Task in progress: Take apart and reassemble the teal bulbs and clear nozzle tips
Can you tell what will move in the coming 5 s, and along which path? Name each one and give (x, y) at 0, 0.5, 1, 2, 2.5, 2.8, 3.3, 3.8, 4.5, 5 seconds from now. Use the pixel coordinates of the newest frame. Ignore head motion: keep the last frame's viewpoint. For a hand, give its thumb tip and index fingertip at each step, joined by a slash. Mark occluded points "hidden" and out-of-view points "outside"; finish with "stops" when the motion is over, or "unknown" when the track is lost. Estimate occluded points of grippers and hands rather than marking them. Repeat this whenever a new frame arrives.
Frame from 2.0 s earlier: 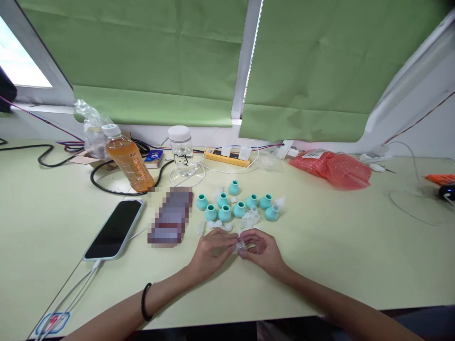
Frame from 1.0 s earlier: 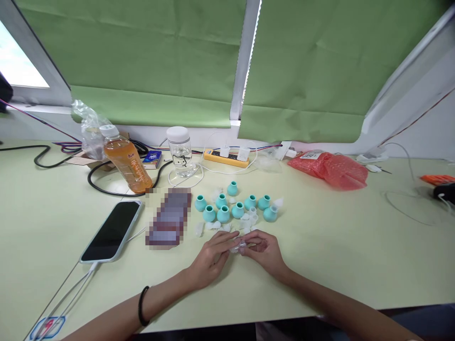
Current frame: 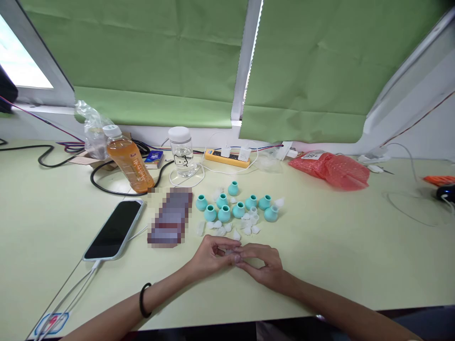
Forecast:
teal bulb: (210, 214) (210, 214) (210, 213) (223, 248) (223, 251) (224, 253) (227, 257) (215, 246) (215, 247) (218, 250)
clear plastic connector tube: (235, 256) (235, 255) (242, 246) (243, 242) (241, 248) (241, 250) (242, 254) (232, 238) (233, 239) (234, 242)
left hand: (240, 258)/(242, 246) (239, 259)/(242, 244) (211, 217)/(210, 201) (236, 253)/(236, 238) (235, 258)/(234, 245) (236, 259)/(235, 246) (236, 262)/(236, 251) (228, 248)/(228, 235) (228, 248)/(229, 235) (228, 251)/(229, 241)
right hand: (240, 265)/(236, 259) (241, 263)/(236, 258) (247, 254)/(243, 246) (249, 252)/(248, 241) (248, 257)/(240, 245) (246, 259)/(238, 251) (244, 260)/(237, 258) (245, 244)/(238, 231) (245, 244)/(243, 234) (243, 241)/(245, 238)

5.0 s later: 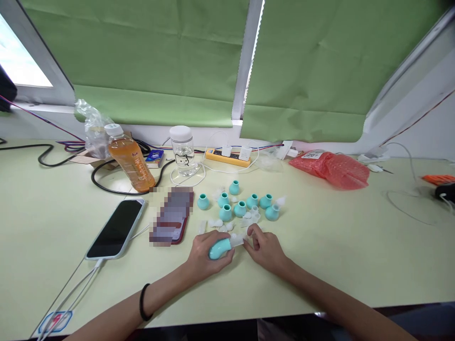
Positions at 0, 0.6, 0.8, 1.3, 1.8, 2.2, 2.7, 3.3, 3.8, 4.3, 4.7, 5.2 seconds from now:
teal bulb: (220, 248) (220, 247) (221, 247) (221, 248) (221, 249) (220, 248) (223, 254) (224, 253) (224, 255) (225, 256) (225, 253) (201, 173)
clear plastic connector tube: (237, 241) (237, 241) (238, 242) (238, 244) (238, 245) (236, 243) (238, 248) (239, 245) (238, 248) (238, 249) (241, 246) (201, 159)
translucent nozzle tip: (250, 237) (248, 236) (247, 239) (248, 242) (247, 243) (246, 242) (246, 246) (246, 244) (246, 246) (245, 246) (250, 243) (203, 150)
left hand: (231, 249)/(231, 239) (232, 249)/(231, 239) (233, 251)/(233, 241) (234, 252)/(233, 241) (234, 253)/(234, 242) (233, 252)/(234, 243) (232, 255)/(236, 245) (232, 253)/(236, 244) (234, 255)/(237, 244) (234, 257)/(236, 247) (235, 253)/(238, 240) (204, 168)/(203, 165)
right hand: (245, 239)/(247, 236) (253, 235)/(252, 236) (251, 240)/(250, 238) (253, 241)/(252, 242) (252, 246)/(248, 241) (251, 246)/(245, 241) (250, 247)/(249, 250) (248, 243)/(245, 241) (249, 245)/(245, 246) (249, 247)/(245, 247) (256, 245)/(250, 241) (255, 245)/(247, 246)

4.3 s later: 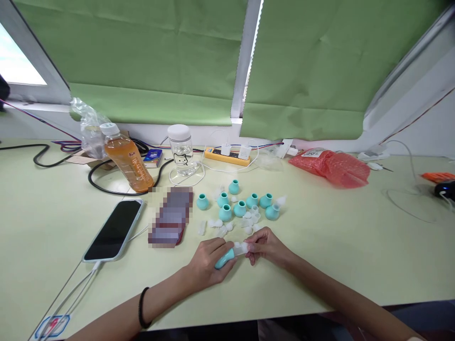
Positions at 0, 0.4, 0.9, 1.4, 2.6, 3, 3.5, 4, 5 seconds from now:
teal bulb: (225, 258) (225, 254) (200, 173) (206, 184) hidden (203, 179) (203, 185) stops
clear plastic connector tube: (238, 250) (241, 247) (200, 158) (201, 174) hidden (210, 176) (201, 176) stops
translucent nozzle tip: (245, 247) (251, 244) (202, 149) (199, 169) hidden (214, 173) (201, 170) stops
clear plastic connector tube: hidden hidden (223, 234) (223, 234) (223, 234) (223, 234) (223, 234) (226, 237) (233, 241)
left hand: (234, 259)/(237, 248) (235, 254)/(238, 242) (203, 168)/(202, 165) (206, 178)/(202, 170) (208, 192)/(216, 192) (201, 184)/(206, 179) (204, 187)/(202, 177) (227, 230)/(223, 226) (230, 248)/(234, 239)
right hand: (249, 248)/(246, 248) (257, 246)/(250, 242) (255, 246)/(247, 247) (254, 242)/(247, 248) (252, 245)/(247, 248) (251, 244)/(247, 249) (251, 244)/(246, 249) (249, 244)/(244, 237) (254, 234)/(256, 241)

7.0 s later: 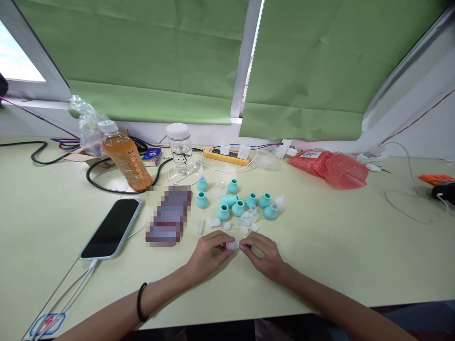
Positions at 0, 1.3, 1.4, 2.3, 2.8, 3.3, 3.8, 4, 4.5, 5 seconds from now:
teal bulb: (223, 213) (223, 213) (223, 213) (223, 213) (223, 213) (223, 213) (223, 213) (223, 213) (224, 213) (223, 250)
clear plastic connector tube: (232, 245) (234, 246) (234, 246) (237, 248) (237, 247) (237, 248) (237, 249) (243, 244) (247, 235) (248, 241)
left hand: (233, 250)/(236, 243) (234, 251)/(238, 246) (233, 250)/(237, 246) (235, 253)/(237, 243) (235, 254)/(238, 244) (235, 255)/(239, 245) (234, 256)/(238, 246) (227, 241)/(228, 221) (224, 215)/(224, 203) (230, 251)/(231, 241)
right hand: (245, 247)/(240, 248) (243, 252)/(240, 248) (242, 254)/(239, 246) (241, 254)/(238, 243) (241, 254)/(238, 242) (241, 253)/(239, 240) (242, 255)/(239, 243) (246, 249)/(243, 238) (250, 241)/(248, 228) (253, 249)/(253, 238)

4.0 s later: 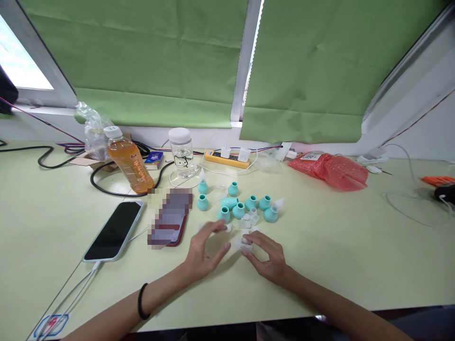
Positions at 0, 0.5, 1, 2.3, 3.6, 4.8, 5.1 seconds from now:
teal bulb: (224, 215) (225, 215) (224, 252) (231, 257) (218, 250) (219, 257) (221, 255)
clear plastic connector tube: (243, 245) (248, 237) (249, 242) (239, 255) (234, 246) stops
left hand: (228, 243)/(228, 223) (225, 217)/(225, 205) (231, 252)/(231, 243) (232, 258)/(228, 255) (232, 251)/(232, 244) (233, 257)/(234, 252) (234, 257)/(235, 248)
right hand: (247, 251)/(244, 240) (251, 243)/(249, 230) (254, 250)/(253, 240) (239, 254)/(233, 255) (249, 243)/(244, 238) (247, 253)/(239, 248) (246, 253)/(244, 247)

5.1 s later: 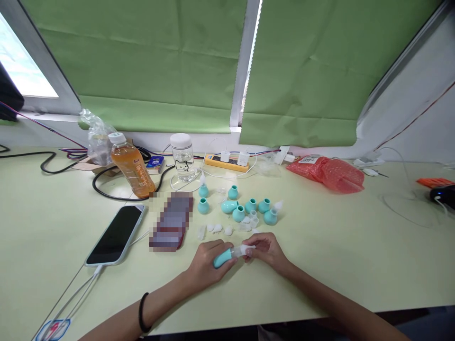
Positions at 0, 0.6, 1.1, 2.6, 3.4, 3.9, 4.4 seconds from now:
teal bulb: (223, 258) (227, 264) (229, 264) (271, 175) (254, 193) stops
clear plastic connector tube: (236, 252) (238, 258) (240, 257) (287, 172) (258, 185) stops
translucent nozzle tip: (246, 249) (247, 253) (249, 253) (297, 169) (261, 179) stops
left hand: (235, 259)/(236, 251) (236, 266)/(237, 255) (235, 264)/(238, 252) (217, 243)/(226, 230) (212, 238)/(223, 232) (213, 236)/(222, 230) (216, 235)/(219, 234)
right hand: (247, 255)/(244, 249) (248, 260)/(240, 259) (249, 259)/(241, 254) (291, 170)/(294, 177) (261, 172)/(266, 183) (263, 188)/(262, 185) (245, 233)/(242, 226)

